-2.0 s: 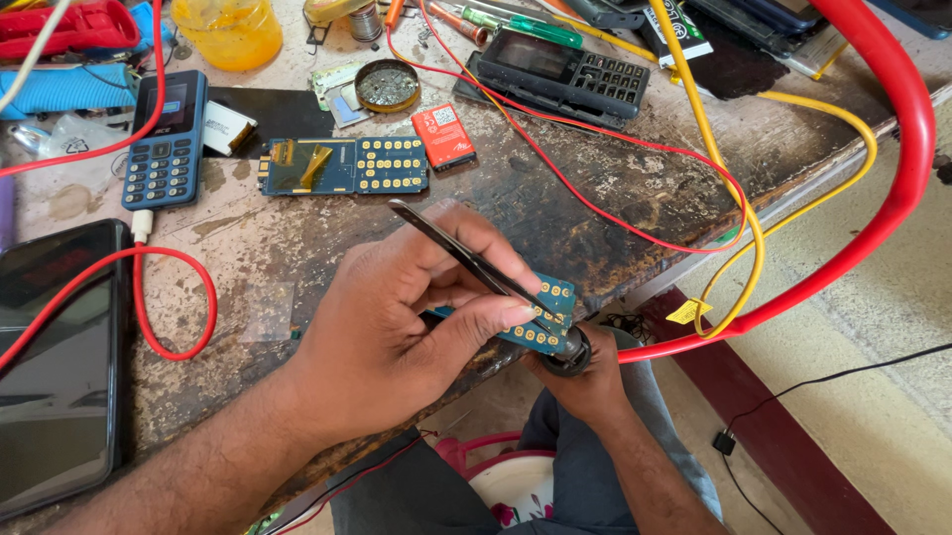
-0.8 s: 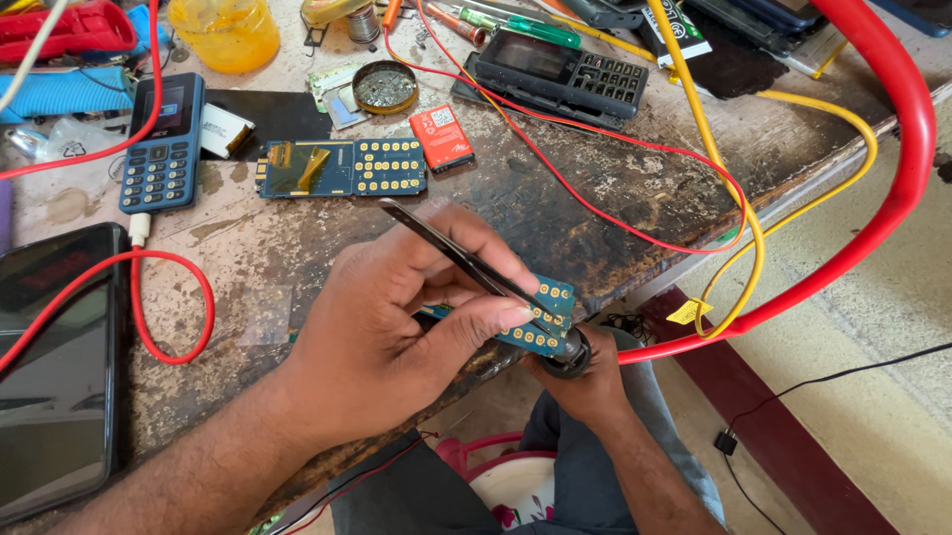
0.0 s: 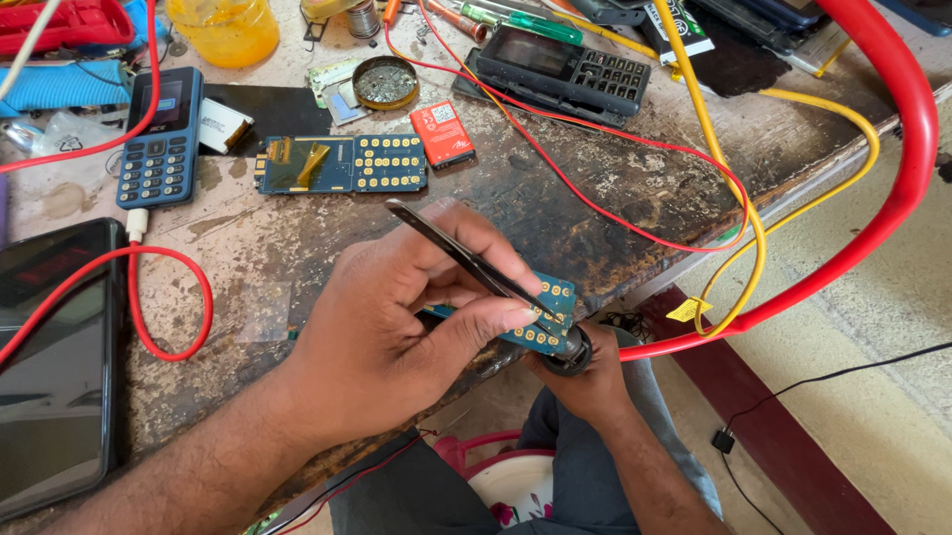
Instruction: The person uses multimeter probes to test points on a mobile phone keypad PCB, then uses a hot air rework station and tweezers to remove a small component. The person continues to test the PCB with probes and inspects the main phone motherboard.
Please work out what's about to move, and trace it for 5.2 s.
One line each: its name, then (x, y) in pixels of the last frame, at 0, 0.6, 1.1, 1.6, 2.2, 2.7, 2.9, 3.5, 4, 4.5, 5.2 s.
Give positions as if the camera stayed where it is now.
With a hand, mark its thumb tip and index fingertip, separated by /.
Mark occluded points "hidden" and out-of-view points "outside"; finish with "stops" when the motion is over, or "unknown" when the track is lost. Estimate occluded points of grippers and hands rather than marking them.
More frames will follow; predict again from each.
black metal tweezers: (473, 262) (471, 262) (468, 272) (462, 267) (338, 203) (453, 269) (451, 271) (405, 317) (417, 288) (454, 299) (450, 296)
blue keypad circuit board: (524, 312) (523, 311) (519, 310) (517, 311) (483, 298) (517, 314) (521, 309) (509, 293) (516, 293) stops
left hand: (511, 308)/(514, 275) (513, 310)/(511, 278) (508, 313)/(508, 285) (503, 307)/(503, 279) (450, 257)/(412, 197) (498, 305)/(503, 278) (501, 310)/(498, 275) (496, 334)/(472, 292) (485, 325)/(474, 287) (503, 331)/(504, 302) (499, 330)/(506, 304)

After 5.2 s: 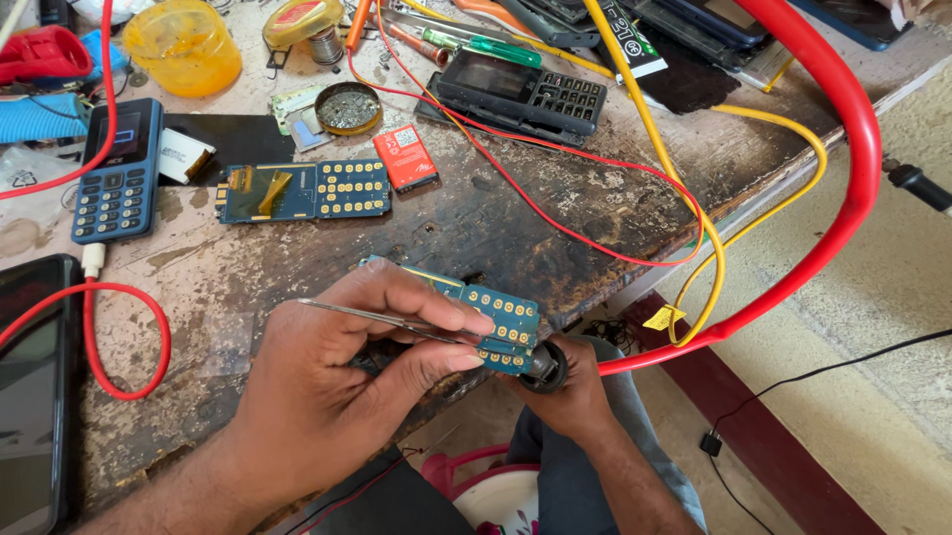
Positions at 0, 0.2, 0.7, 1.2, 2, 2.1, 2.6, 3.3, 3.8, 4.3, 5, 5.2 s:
left hand: (460, 359)/(466, 332) (459, 358)/(465, 331) (464, 359)/(469, 328) (466, 358)/(466, 325) (469, 356)/(472, 331) (469, 356)/(472, 331) (471, 355)/(472, 326) (464, 352)/(468, 331) (459, 353)/(469, 331) (458, 350)/(457, 349) (462, 351)/(467, 335) (463, 353)/(468, 337)

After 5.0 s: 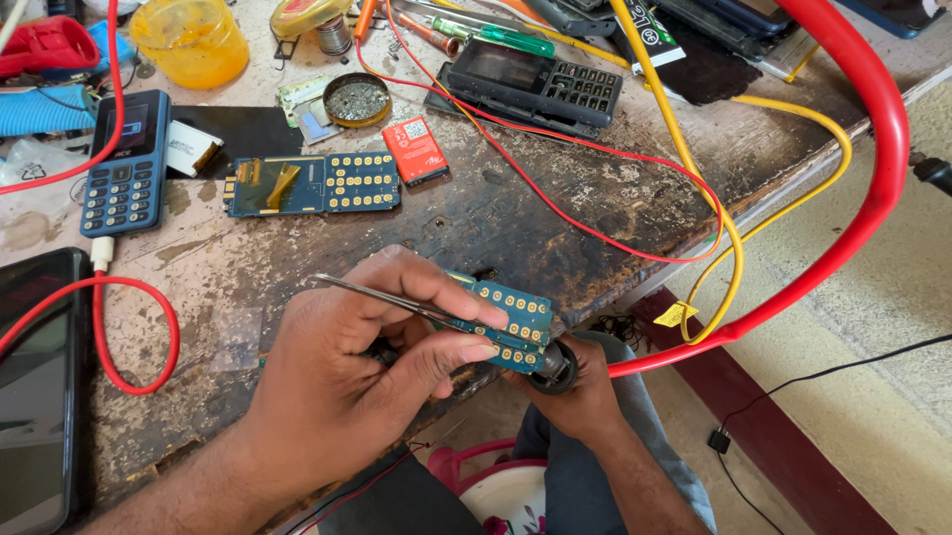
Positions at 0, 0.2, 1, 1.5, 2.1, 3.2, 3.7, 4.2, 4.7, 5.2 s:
black metal tweezers: (425, 311) (425, 311) (424, 309) (423, 310) (425, 309) (428, 309) (429, 310) (429, 311) (430, 311) (313, 195)
blue keypad circuit board: (485, 314) (485, 314) (484, 314) (483, 315) (485, 316) (487, 316) (488, 317) (487, 317) (486, 316) (449, 304)
left hand: (472, 349)/(477, 333) (472, 351)/(477, 335) (467, 348)/(470, 337) (469, 349)/(474, 332) (471, 349)/(471, 339) (471, 349)/(468, 352) (473, 348)/(468, 348) (473, 348)/(466, 353) (474, 345)/(461, 356) (372, 220)/(346, 190)

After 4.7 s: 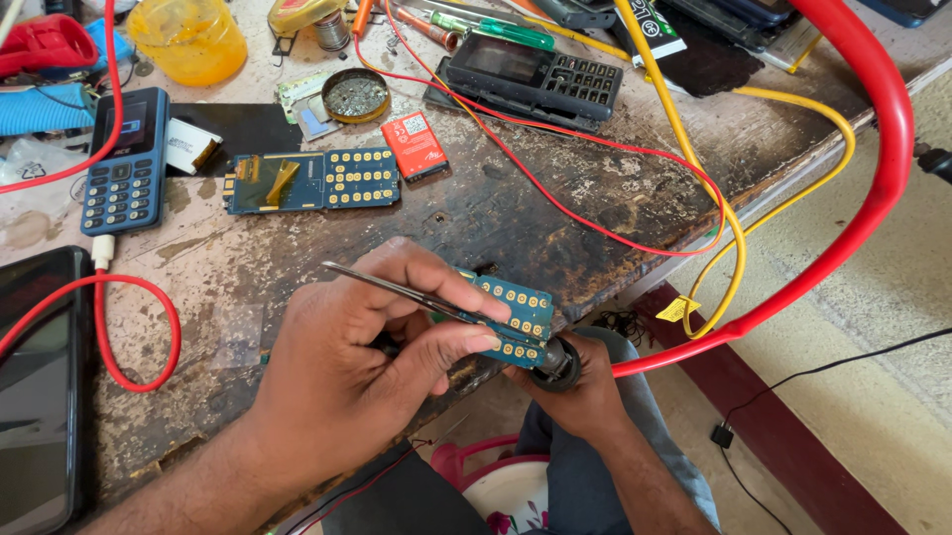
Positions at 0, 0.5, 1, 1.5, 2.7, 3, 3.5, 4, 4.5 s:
black metal tweezers: (431, 303) (308, 185) (237, 133) (218, 138) (213, 182) (225, 193) (218, 176) (134, 171) outside
hot air gun with red hose: (556, 366) (556, 362) (556, 361) (556, 362) outside outside outside outside outside
blue keypad circuit board: (488, 309) (451, 297) (451, 297) (451, 297) (451, 297) (451, 297) (451, 297) (451, 297) (428, 286)
left hand: (475, 337)/(463, 348) (373, 211)/(346, 181) (310, 153)/(272, 135) (293, 157)/(249, 133) (320, 206)/(293, 154) (319, 212)/(315, 175) (304, 198)/(307, 162) (258, 184)/(242, 142) (108, 114)/(101, 89)
right hand: (511, 372)/(518, 357) (509, 369)/(516, 355) (510, 367)/(516, 352) (509, 367)/(516, 352) outside outside outside outside (406, 338)/(390, 212)

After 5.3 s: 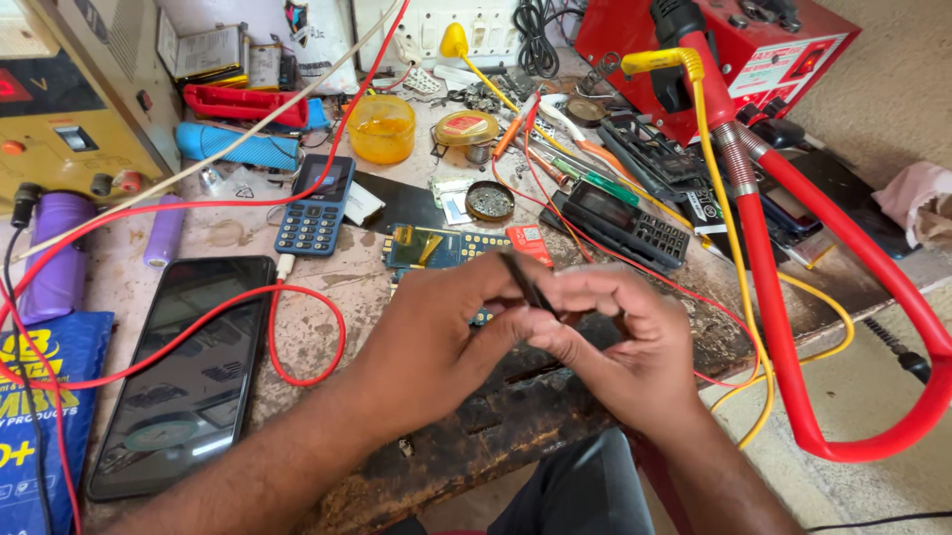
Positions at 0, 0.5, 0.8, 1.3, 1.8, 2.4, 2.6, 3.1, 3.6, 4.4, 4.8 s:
black metal tweezers: (527, 284) (577, 289) stops
blue keypad circuit board: (485, 317) (479, 293) (476, 285) (461, 274) stops
orange test probe: (510, 132) (510, 132) (510, 132) (530, 124) (761, 379) (405, 312) (415, 306) (431, 321) (401, 304) (486, 409) (556, 385)
red test probe: (533, 114) (533, 114) (533, 114) (598, 158) (716, 236) (671, 325) (655, 319) (592, 365) (629, 353) (551, 338) (494, 359)
left hand: (533, 316)/(544, 275) (452, 271)/(448, 244) (461, 276)/(453, 227) (394, 186)/(405, 153) (432, 224)/(459, 163) (480, 249)/(502, 246) (422, 223)/(480, 238) (487, 262)/(493, 281) (450, 301)/(451, 285) (465, 376)/(460, 347) (480, 375)/(496, 310)
right hand: (543, 335)/(558, 283) (586, 315)/(609, 305) (546, 148)/(558, 143) (548, 106)/(527, 86) (666, 300)/(663, 267) (653, 358)/(686, 340) (670, 333)/(692, 325) (579, 359)/(585, 330) (583, 325)/(592, 307) (510, 384)/(503, 369) (478, 409)/(469, 366)

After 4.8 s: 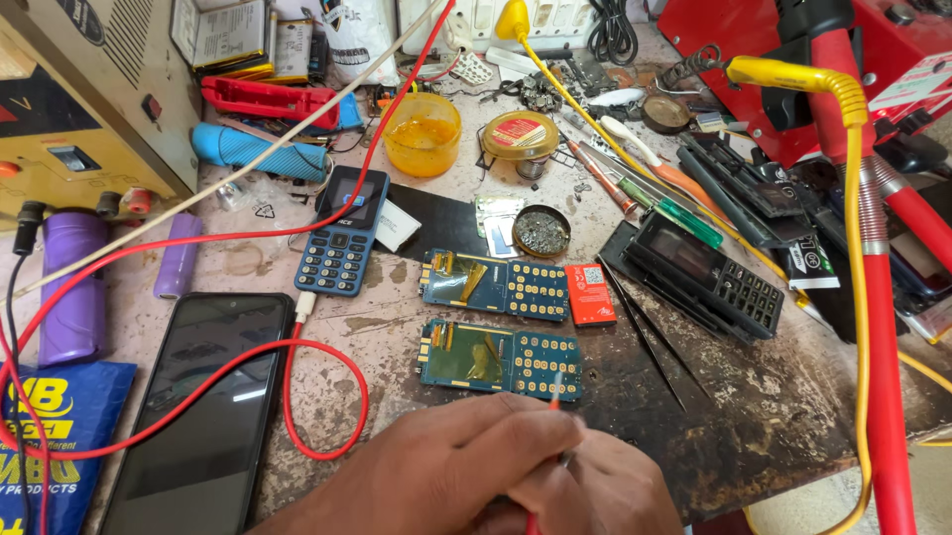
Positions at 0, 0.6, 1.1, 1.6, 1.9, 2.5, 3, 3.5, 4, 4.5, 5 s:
orange test probe: (614, 490) (732, 456) (708, 415) (704, 427) (704, 424) (706, 420) stops
red test probe: (544, 468) (399, 430) (423, 417) (432, 406) (432, 406) (429, 407) (429, 403) stops
left hand: (530, 516)/(558, 435) (478, 409)/(466, 395) (485, 444)/(485, 391) (492, 439)/(464, 389) (494, 435)/(466, 385) (496, 434)/(466, 384) (494, 434)/(461, 386) (489, 431)/(466, 387) stops
right hand: (517, 505)/(511, 463) (737, 415)/(652, 382) (628, 401)/(629, 378) (628, 410)/(625, 392) (629, 407)/(626, 388) (630, 402)/(634, 385) (648, 408)/(643, 385) (653, 408)/(641, 390) stops

